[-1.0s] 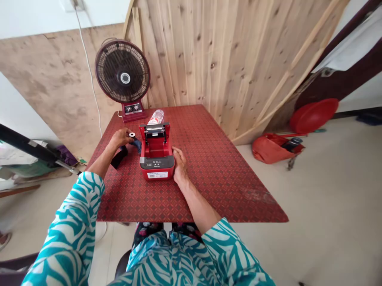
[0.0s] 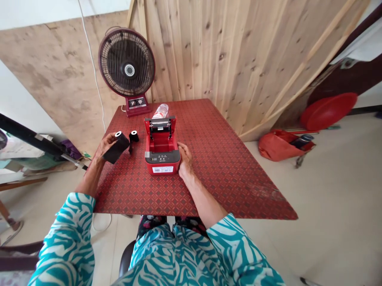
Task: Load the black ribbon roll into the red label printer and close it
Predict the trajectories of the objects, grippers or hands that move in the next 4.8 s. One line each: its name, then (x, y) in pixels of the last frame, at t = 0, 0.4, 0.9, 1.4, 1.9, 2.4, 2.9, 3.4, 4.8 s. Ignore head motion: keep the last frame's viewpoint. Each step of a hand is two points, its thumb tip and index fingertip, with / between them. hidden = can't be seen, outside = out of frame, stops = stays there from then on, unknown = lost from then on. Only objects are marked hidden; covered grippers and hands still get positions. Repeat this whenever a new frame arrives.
black ribbon roll: (121, 141) (157, 139) (161, 139) (165, 148) (163, 151) (160, 151) (161, 152) hidden hidden
left hand: (123, 141)/(120, 137) (155, 145)/(152, 135) (158, 144)/(159, 136) (161, 148)/(163, 144) (154, 140)/(155, 139) (145, 133)/(146, 128) (139, 124)/(147, 123) (149, 145)/(147, 136) (148, 155)/(150, 140)
right hand: (179, 147)/(176, 144) (179, 146)/(176, 143) (178, 146)/(175, 143) (178, 146)/(175, 143) (173, 149)/(172, 143) (166, 154)/(164, 155) (167, 168)/(164, 167) (168, 170)/(164, 168) (182, 145)/(178, 140)

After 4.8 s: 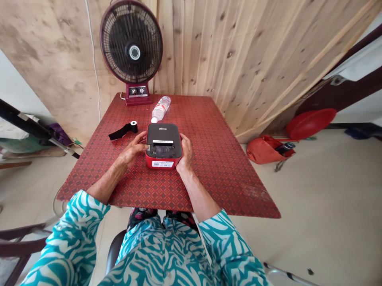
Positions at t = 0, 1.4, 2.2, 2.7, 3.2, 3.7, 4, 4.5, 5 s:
black ribbon roll: hidden hidden (160, 129) (116, 109) (121, 125) stops
black ribbon roll: (134, 126) (134, 126) (134, 126) (134, 126) (134, 126) (134, 127) (135, 124) (165, 141) (177, 135)
left hand: (147, 147)/(150, 132) (160, 140)/(164, 135) (155, 132)/(159, 125) (119, 111)/(114, 106) (121, 120)/(122, 114) (132, 127)/(136, 124) (131, 127)/(133, 118) (155, 133)/(155, 126) (145, 168)/(144, 168)
right hand: (184, 140)/(179, 135) (181, 140)/(176, 136) (179, 140)/(175, 137) (179, 139)/(176, 137) (179, 139)/(176, 137) (178, 140)/(175, 137) (180, 138)/(178, 135) (164, 146)/(163, 135) (181, 136)/(174, 130)

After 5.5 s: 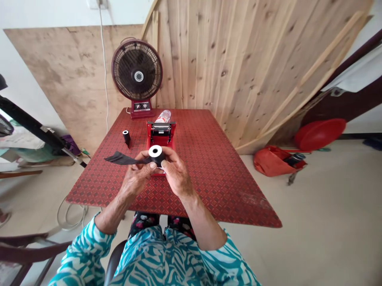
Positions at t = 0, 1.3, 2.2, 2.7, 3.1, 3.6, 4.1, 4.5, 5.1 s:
red label printer: (162, 143) (162, 143) (162, 143) (162, 143) (158, 153) stops
black ribbon roll: (157, 156) (161, 141) (162, 143) (159, 151) (160, 153) hidden hidden hidden hidden
left hand: (155, 164)/(154, 160) (158, 151)/(155, 148) (160, 150)/(160, 149) (151, 140)/(153, 138) (150, 124)/(149, 120) (151, 149)/(150, 136) (149, 148)/(147, 137) (150, 149)/(149, 138) (148, 156)/(150, 140)
right hand: (162, 163)/(155, 150) (189, 149)/(186, 145) (165, 151)/(166, 138) (165, 152)/(162, 153) (166, 167)/(161, 167) (165, 172)/(162, 169) (174, 146)/(175, 139) (173, 147)/(174, 139) (181, 150)/(177, 147)

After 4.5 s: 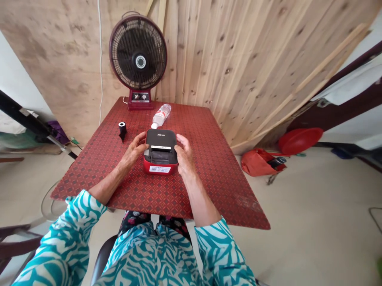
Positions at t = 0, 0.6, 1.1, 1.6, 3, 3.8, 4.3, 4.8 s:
black ribbon roll: hidden hidden hidden (159, 143) (163, 140) (166, 137) (136, 121) (136, 127)
left hand: (149, 144)/(148, 132) (147, 152)/(149, 134) (146, 151)/(148, 135) (147, 151)/(149, 134) (159, 145)/(164, 142) (160, 141)/(159, 137) (135, 123)/(134, 117) (126, 117)/(125, 112)
right hand: (174, 144)/(175, 135) (181, 148)/(177, 144) (180, 147)/(176, 144) (180, 147)/(176, 144) (177, 146)/(174, 142) (176, 146)/(172, 143) (176, 147)/(174, 144) (175, 148)/(174, 145)

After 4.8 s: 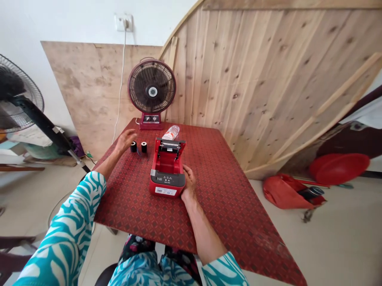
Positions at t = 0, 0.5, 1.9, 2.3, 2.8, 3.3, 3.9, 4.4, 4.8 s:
black ribbon roll: (134, 147) (133, 147) (169, 165) (172, 169) (172, 168) (170, 169) (168, 168) hidden hidden
left hand: (137, 137)/(137, 132) (137, 148)/(132, 144) (168, 167)/(171, 167) (168, 173)/(168, 173) (168, 172)/(168, 172) (166, 186)/(167, 186) (164, 189)/(169, 187) (152, 161)/(152, 156) (156, 162)/(154, 154)
right hand: (182, 169)/(181, 166) (182, 170)/(181, 166) (182, 169)/(179, 164) (182, 169)/(179, 164) (181, 168)/(179, 164) (182, 168)/(180, 164) (189, 146)/(180, 150) (182, 163)/(182, 158) (183, 163)/(183, 158)

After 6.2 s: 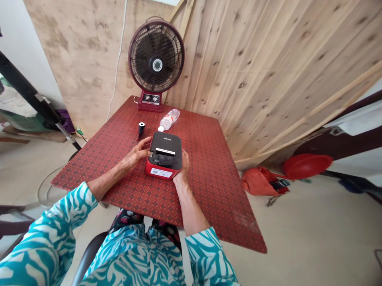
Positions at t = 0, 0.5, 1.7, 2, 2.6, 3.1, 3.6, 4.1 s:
black ribbon roll: hidden (168, 150) (166, 147) (167, 145) (167, 142) (126, 133) stops
black ribbon roll: (141, 128) (141, 128) (141, 128) (141, 128) (141, 128) (141, 128) (141, 128) (139, 120)
left hand: (150, 153)/(155, 137) (151, 154)/(154, 137) (162, 151)/(166, 148) (162, 149)/(167, 146) (162, 144)/(164, 139) (126, 135)/(126, 132) (135, 127)/(136, 124) (140, 124)/(139, 119)

